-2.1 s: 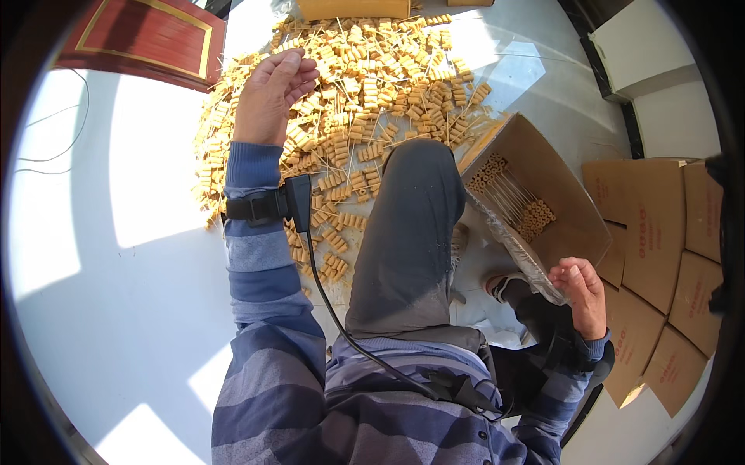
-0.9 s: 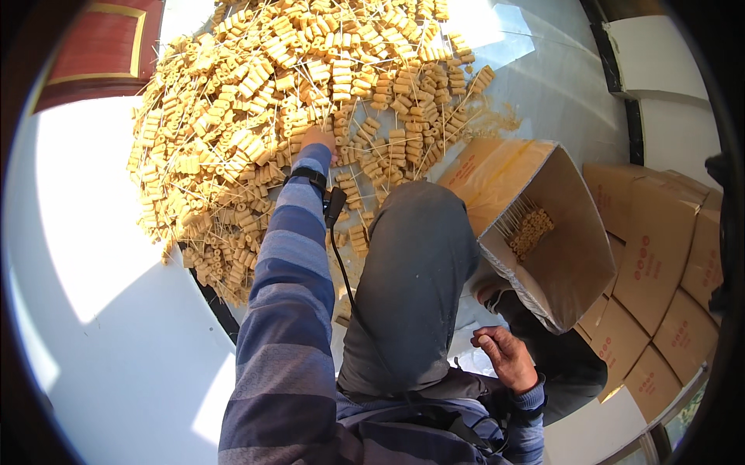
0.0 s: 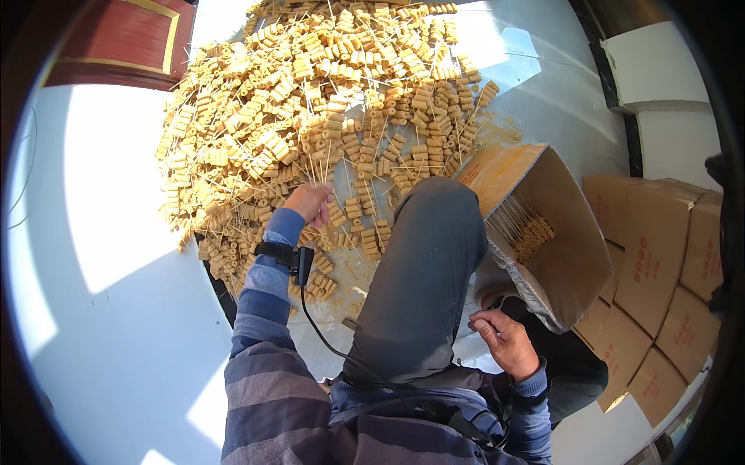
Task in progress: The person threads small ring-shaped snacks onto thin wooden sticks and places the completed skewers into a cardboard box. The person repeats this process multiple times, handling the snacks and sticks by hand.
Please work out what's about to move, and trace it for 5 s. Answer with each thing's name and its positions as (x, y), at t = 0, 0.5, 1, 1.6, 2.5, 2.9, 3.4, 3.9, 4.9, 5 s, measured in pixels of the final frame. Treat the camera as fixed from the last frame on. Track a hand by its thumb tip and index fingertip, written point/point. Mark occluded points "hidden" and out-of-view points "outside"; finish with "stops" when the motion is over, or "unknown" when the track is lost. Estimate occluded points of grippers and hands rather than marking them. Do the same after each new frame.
bunch of ring snack skewers: (319, 151) (482, 256) (562, 326) (488, 317) (528, 316) (521, 288) (515, 327) (523, 375) (493, 393) (493, 392)
left hand: (328, 185)/(327, 203) (397, 359)/(372, 365) (420, 396)/(422, 379) (435, 394)/(458, 382) (355, 239)/(359, 243) (329, 260)/(334, 267) (427, 392)/(434, 387) (458, 412)/(471, 348) (440, 405)/(496, 350) (438, 405)/(496, 356)
right hand: (477, 325)/(475, 319) (416, 366)/(390, 334) (503, 351)/(468, 340) (463, 350)/(431, 347) (490, 357)/(465, 356) (482, 321)/(457, 317) (477, 380)/(440, 371) (469, 398)/(448, 384) (482, 416)/(435, 433) (481, 415)/(434, 433)

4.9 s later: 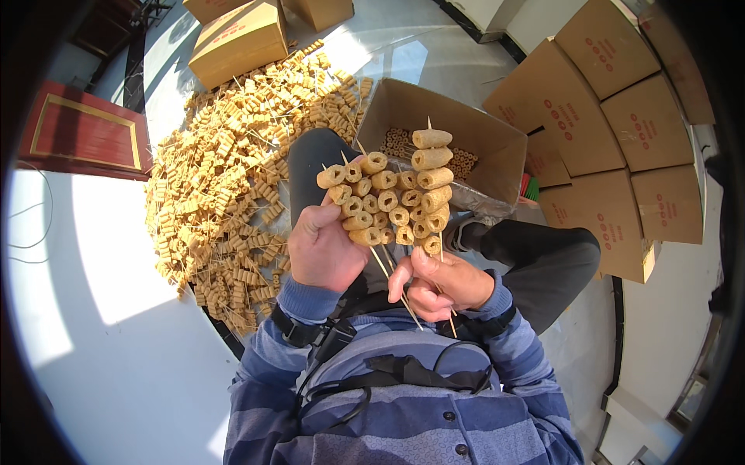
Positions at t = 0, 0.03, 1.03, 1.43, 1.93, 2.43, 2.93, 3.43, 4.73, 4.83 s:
bunch of ring snack skewers: (392, 200) (392, 200) (392, 195) (384, 193) (367, 182) (374, 189) (360, 182) (375, 187) (454, 114) (469, 91)
left hand: (328, 205)/(365, 164) (328, 206)/(368, 166) (325, 210)/(382, 170) (339, 206)/(381, 169) (317, 200)/(351, 156) (322, 194)/(366, 153) (312, 188)/(354, 143) (326, 191)/(369, 153) (425, 137)/(414, 108) (444, 116)/(423, 86)
right hand: (417, 246)/(392, 297) (417, 246)/(392, 298) (408, 231)/(400, 259) (390, 241)/(385, 266) (380, 245)/(382, 263) (396, 248)/(388, 264) (426, 222)/(435, 226) (409, 236)/(398, 256) (436, 215)/(456, 164) (447, 213)/(462, 173)

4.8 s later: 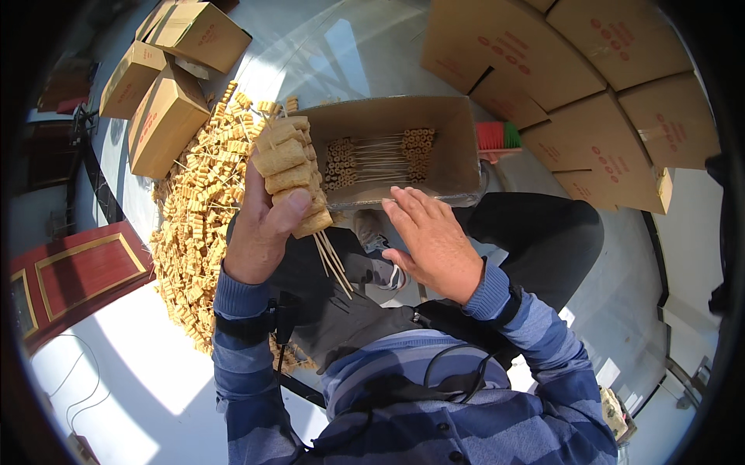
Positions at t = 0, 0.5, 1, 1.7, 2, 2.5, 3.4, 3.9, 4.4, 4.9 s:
bunch of ring snack skewers: (291, 174) (381, 139) (391, 174) (385, 183) (385, 186) (383, 182) (387, 174) (387, 174) hidden hidden
left hand: (304, 193)/(289, 140) (378, 176)/(375, 126) (380, 201)/(393, 162) (381, 199)/(384, 171) (381, 193)/(381, 173) (377, 184)/(377, 171) (377, 174)/(377, 158) (196, 253)/(193, 247) (295, 309)/(300, 314) (285, 298)/(285, 296)
right hand: (387, 252)/(388, 201) (412, 222)/(406, 211) (407, 226)/(400, 207) (407, 225)/(398, 207) (406, 227)/(398, 209) (403, 224)/(398, 210) (397, 223)/(391, 196) (374, 255)/(365, 235) (327, 288)/(320, 272) (342, 287)/(336, 270)

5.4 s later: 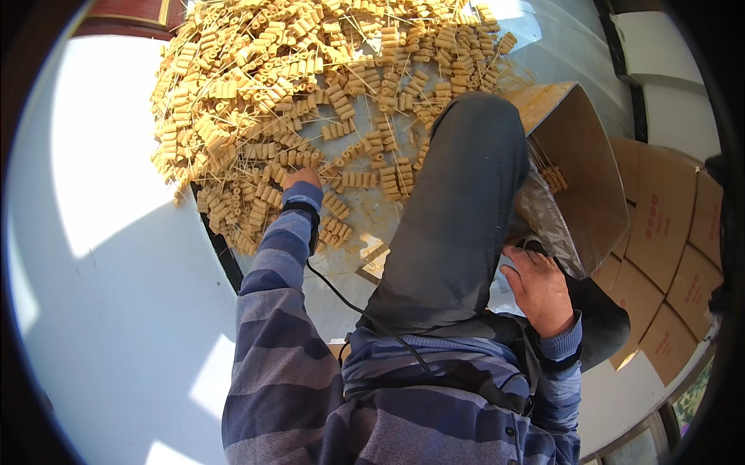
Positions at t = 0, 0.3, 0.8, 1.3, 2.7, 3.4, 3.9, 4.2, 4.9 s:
bunch of ring snack skewers: hidden hidden (335, 163) (395, 171) (530, 196) (526, 191) (547, 200) (548, 236) (592, 266)
left hand: (310, 181)/(307, 177) (309, 192)/(305, 191) (317, 203)/(312, 215) (415, 293)/(419, 309) (319, 155)/(347, 158) (333, 162)/(339, 166) (382, 189)/(386, 201) (508, 273)/(499, 274) (561, 200)/(591, 182)
right hand: (507, 271)/(510, 251) (505, 271)/(508, 252) (503, 267)/(505, 247) (398, 286)/(390, 259) (485, 240)/(460, 250) (481, 236)/(457, 247) (505, 248)/(465, 242) (507, 296)/(478, 304) (558, 322)/(529, 324)

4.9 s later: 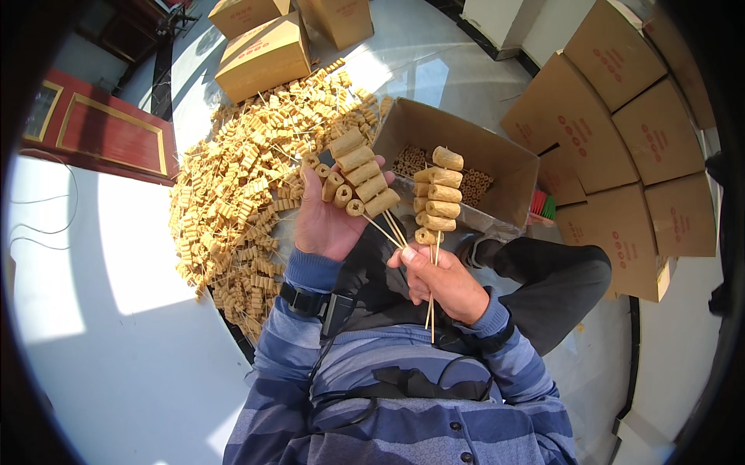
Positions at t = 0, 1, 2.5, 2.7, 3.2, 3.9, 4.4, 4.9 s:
bunch of ring snack skewers: (398, 192) (390, 196) (385, 201) (384, 202) (374, 210) (377, 215) (377, 209) (389, 210)
left hand: (298, 169)/(355, 148) (327, 174)/(344, 149) (342, 199)/(375, 169) (339, 198)/(376, 171) (333, 199)/(375, 177) (337, 202)/(391, 178) (341, 199)/(393, 175) (360, 205)/(398, 181)
right hand: (407, 249)/(392, 267) (409, 255)/(409, 248) (419, 240)/(423, 243) (424, 237)/(412, 247) (425, 238)/(411, 252) (428, 243)/(419, 268) (414, 244)/(410, 253) (399, 256)/(439, 188)

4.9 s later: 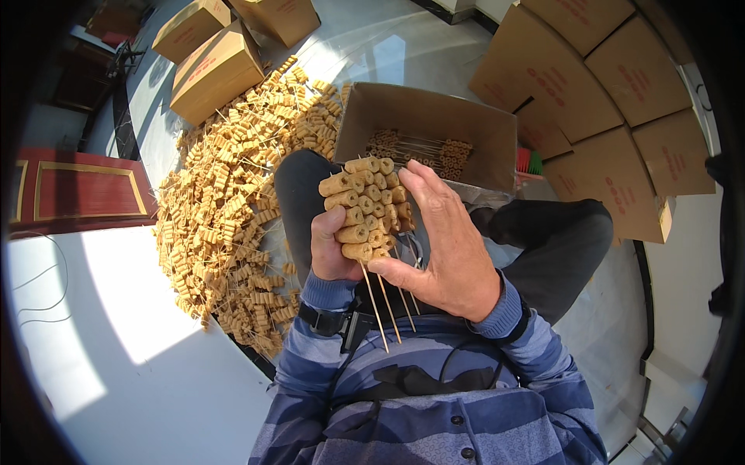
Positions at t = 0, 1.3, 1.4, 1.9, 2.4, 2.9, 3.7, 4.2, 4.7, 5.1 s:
bunch of ring snack skewers: (364, 209) (414, 57) (417, 61) (406, 94) (434, 132) (426, 150) (421, 163) stops
left hand: (333, 210)/(369, 174) (428, 82)/(392, 39) (431, 88)/(396, 39) (403, 122)/(398, 65) (418, 158)/(436, 104) (420, 168)/(424, 129) (411, 173)/(418, 146) (410, 169)/(417, 155) (406, 169)/(418, 153) (403, 168)/(415, 155)
right hand: (384, 257)/(412, 175) (442, 155)/(441, 141) (436, 156)/(435, 142) (413, 183)/(407, 162) (412, 179)/(408, 179) (410, 195)/(406, 191) (419, 190)/(421, 196) stops

